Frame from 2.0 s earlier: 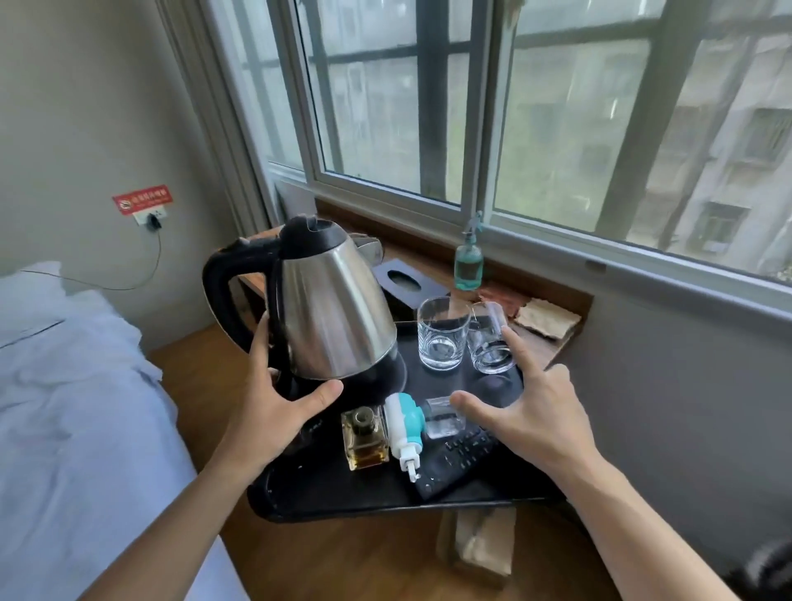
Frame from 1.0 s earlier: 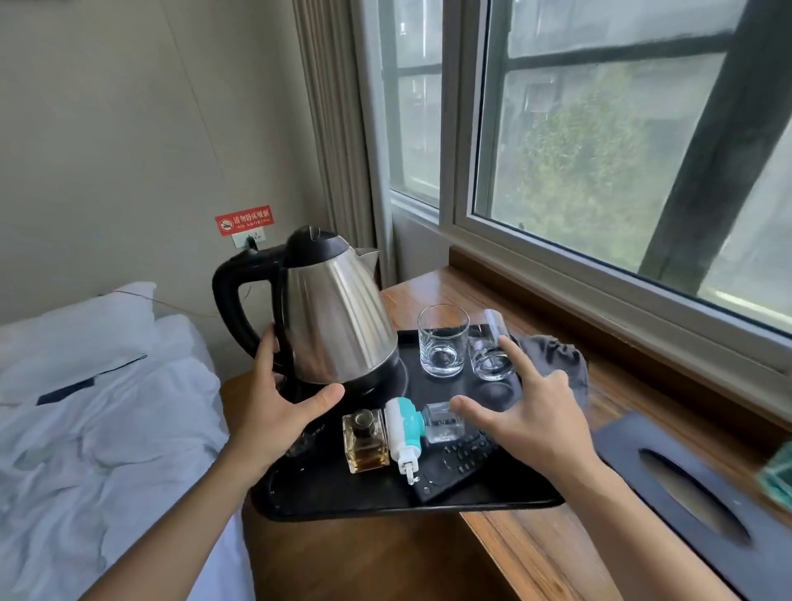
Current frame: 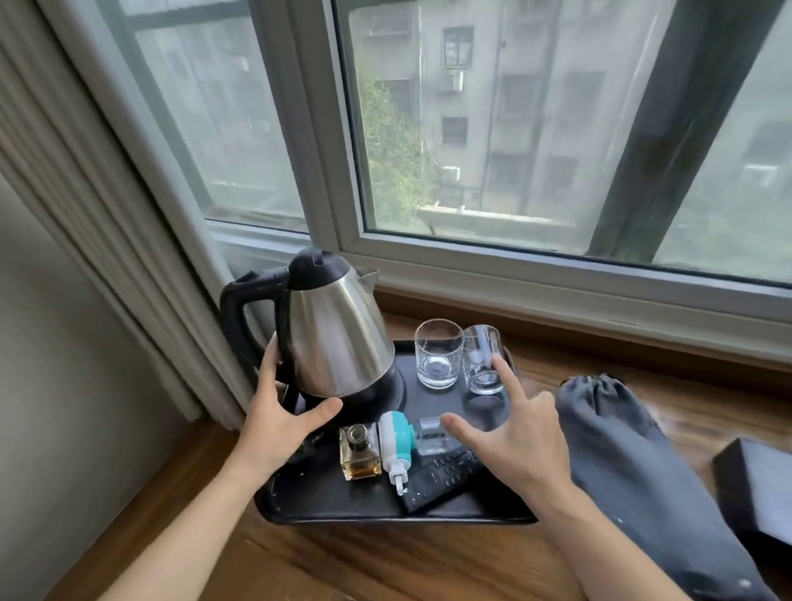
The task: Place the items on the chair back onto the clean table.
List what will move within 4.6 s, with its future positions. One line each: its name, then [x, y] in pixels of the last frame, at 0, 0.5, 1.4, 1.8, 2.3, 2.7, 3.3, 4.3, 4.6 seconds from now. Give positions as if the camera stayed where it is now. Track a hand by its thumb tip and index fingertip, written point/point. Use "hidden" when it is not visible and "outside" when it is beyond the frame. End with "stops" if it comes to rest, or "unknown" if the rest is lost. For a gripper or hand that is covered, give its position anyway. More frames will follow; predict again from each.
black serving tray: [398, 434] [381, 386] [392, 375] stops
steel electric kettle: [332, 332] [345, 297] [360, 295] stops
clear drinking glass: [438, 354] [427, 331] [436, 329] stops
clear drinking glass: [484, 359] [463, 344] [468, 341] stops
amber perfume bottle: [360, 452] [350, 387] [364, 376] stops
white and teal plug-in mosquito repeller: [401, 442] [380, 389] [392, 378] stops
black remote control: [442, 480] [404, 425] [412, 411] [412, 412] [423, 406] stops
left hand: [337, 405]/[282, 333] [343, 352]/[318, 290] [357, 343]/[332, 286] [356, 344]/[330, 287] [382, 369]/[379, 367] [512, 482]/[508, 474] outside unknown
right hand: [442, 419]/[497, 347] [404, 372]/[465, 333] [416, 361]/[472, 331] [418, 362]/[472, 332] [449, 409]/[466, 403] [588, 577]/[615, 576] outside unknown

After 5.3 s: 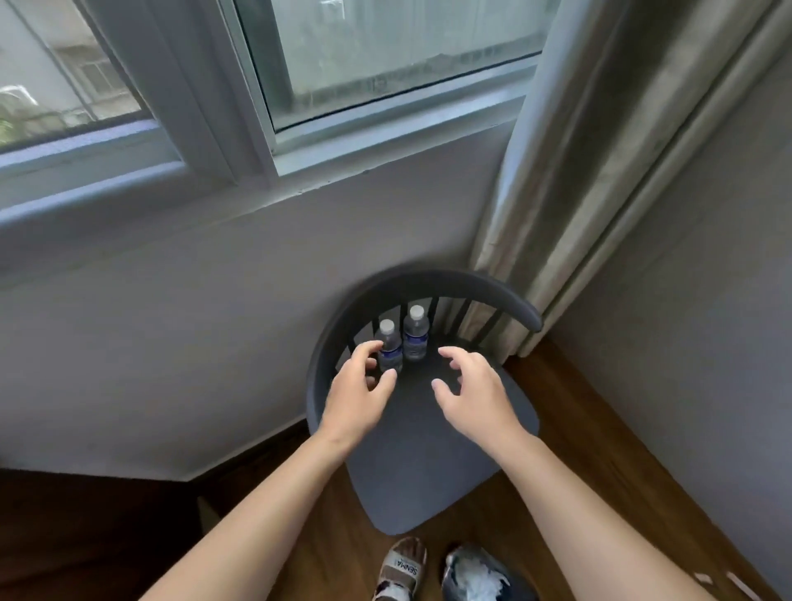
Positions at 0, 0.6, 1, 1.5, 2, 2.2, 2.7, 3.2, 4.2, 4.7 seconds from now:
water bottle with blue label: [389, 347] [387, 340] [390, 349] [350, 429] outside hidden hidden hidden hidden hidden
water bottle with blue label: [416, 333] [417, 327] [419, 340] [407, 417] outside hidden hidden hidden hidden hidden
left hand: [394, 370]/[383, 342] [396, 337]/[385, 325] [399, 349]/[390, 330] [371, 434]/[348, 388] unknown
right hand: [433, 381]/[439, 346] [407, 327]/[417, 313] [412, 344]/[420, 326] [390, 429]/[403, 381] outside unknown

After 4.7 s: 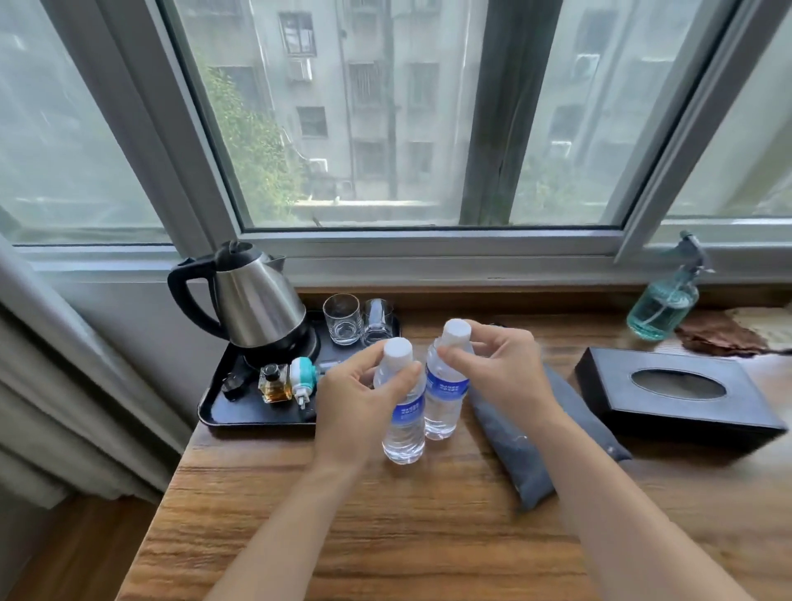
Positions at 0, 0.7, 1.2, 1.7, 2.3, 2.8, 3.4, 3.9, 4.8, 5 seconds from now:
amber perfume bottle: [275, 383] [275, 383] [275, 383] [275, 383] [275, 383] [275, 383] [258, 386] [241, 395] [258, 372] [258, 372]
white and teal plug-in mosquito repeller: [303, 377] [303, 377] [303, 377] [303, 377] [303, 377] [303, 377] [302, 377] [287, 371] [227, 395] [226, 387]
water bottle with blue label: [400, 401] [459, 324] [454, 336] stops
water bottle with blue label: [447, 380] [571, 308] [565, 326] [564, 341] stops
left hand: [420, 368]/[416, 348] [484, 289]/[481, 278] [480, 306]/[470, 294] [460, 340]/[442, 327] [354, 407]/[347, 399] [256, 399]/[248, 369] [256, 394]/[253, 372] [236, 403]/[236, 374] [221, 414]/[226, 366] [228, 401]/[228, 372]
right hand: [441, 349]/[438, 334] [580, 267]/[584, 256] [584, 290]/[586, 281] [527, 347]/[526, 323] [402, 425]/[392, 408] [310, 406]/[309, 387] [317, 382]/[311, 365] [295, 384]/[290, 338] [231, 421]/[238, 379] [213, 417]/[235, 373]

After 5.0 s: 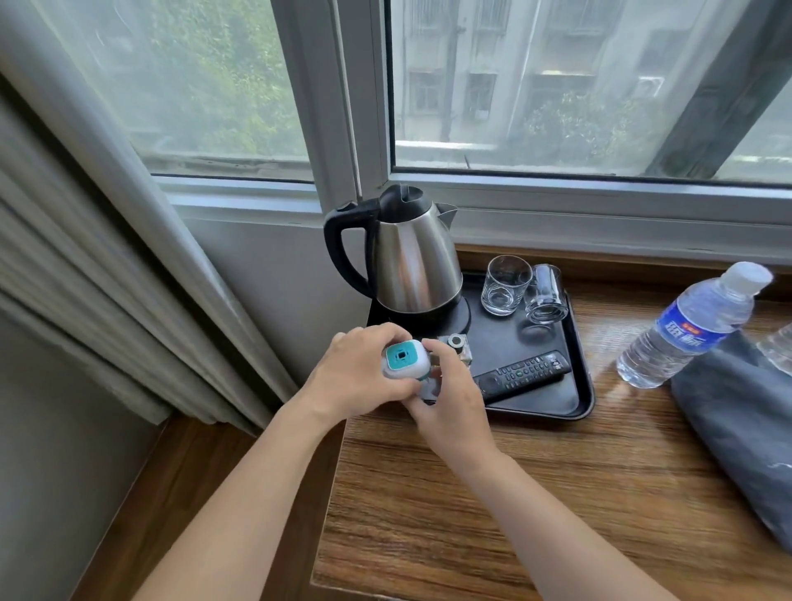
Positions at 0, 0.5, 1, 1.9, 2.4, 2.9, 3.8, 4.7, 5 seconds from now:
steel electric kettle: [413, 253] [413, 253] [413, 253] [436, 270] [426, 272] stops
amber perfume bottle: [455, 351] [453, 355] [441, 358] [441, 358] [441, 358] [441, 358] [453, 351] stops
white and teal plug-in mosquito repeller: [406, 361] [399, 344] [404, 346] [404, 346] [404, 346] [404, 346] [415, 338] stops
black remote control: [522, 375] [522, 375] [522, 375] [522, 375] [522, 375] [522, 375] [522, 375] [425, 382] [420, 381]
left hand: [422, 381]/[412, 345] [411, 358]/[404, 316] [366, 279]/[339, 260] [366, 249]/[372, 221] [348, 257]/[355, 230] [334, 308]/[334, 280] [415, 362]/[389, 341] [388, 389]/[380, 369] [386, 392]/[376, 368]
right hand: [394, 394]/[417, 346] [458, 371]/[468, 326] [469, 311]/[478, 284] [440, 306]/[463, 263] [435, 309]/[462, 263] [486, 339]/[480, 291] [454, 361]/[463, 331] [477, 393]/[468, 365] [466, 395]/[454, 379]

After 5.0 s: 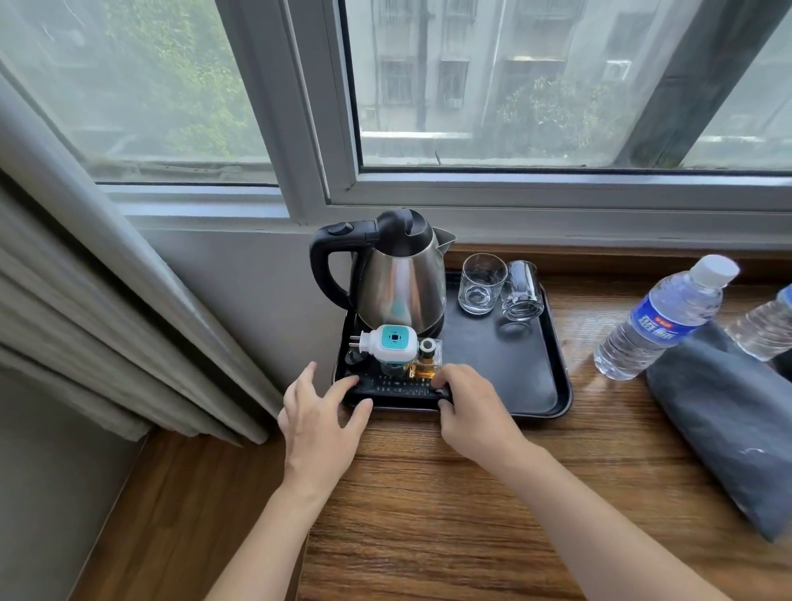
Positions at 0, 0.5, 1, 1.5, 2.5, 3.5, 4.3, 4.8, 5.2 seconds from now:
clear drinking glass: [481, 284] [481, 284] [481, 284] [481, 284] [481, 284] [489, 272] [495, 308] [510, 335] [502, 341]
clear drinking glass: [521, 290] [521, 290] [524, 283] [542, 293] [549, 329] [524, 280] stops
left hand: [365, 402]/[353, 378] [373, 400]/[369, 386] [485, 315]/[476, 296] [521, 284]/[494, 262] [529, 375]/[519, 315] [502, 298]/[487, 254] [508, 327]/[475, 281] [511, 374]/[485, 309] [506, 376]/[484, 319]
right hand: [446, 400]/[433, 385] [468, 392]/[456, 382] [489, 304]/[538, 287] [516, 315]/[562, 272] [535, 354]/[546, 296] [526, 295]/[542, 251] [502, 353]/[521, 293] [537, 356]/[538, 298] [506, 355]/[494, 294]

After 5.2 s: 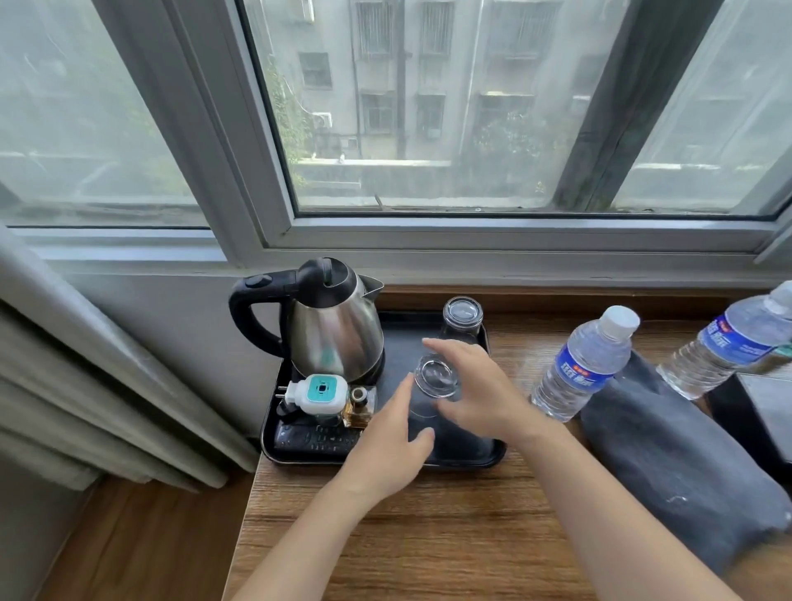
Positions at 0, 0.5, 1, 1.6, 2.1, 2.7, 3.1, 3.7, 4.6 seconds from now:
clear drinking glass: [434, 388] [421, 363] [419, 328] [420, 325] [420, 325] [420, 325] [420, 325] [420, 325] hidden
gray drawstring bag: [678, 461] [678, 461] [678, 461] [678, 461] [678, 461] [688, 458] [701, 471] [771, 548] [498, 339]
left hand: [433, 427]/[415, 366] [412, 406]/[412, 355] [419, 376]/[411, 318] [429, 387]/[415, 351] [529, 443]/[531, 429] [668, 444]/[634, 447] [627, 452]/[630, 428] [688, 472]/[690, 484] [446, 313]/[451, 316]
right hand: [438, 402]/[425, 340] [435, 404]/[438, 367] [432, 376]/[436, 332] [469, 413]/[460, 383] [674, 502]/[691, 484] [664, 456]/[683, 412] [724, 472]/[698, 445] [754, 561]/[732, 497] [491, 387]/[527, 307]

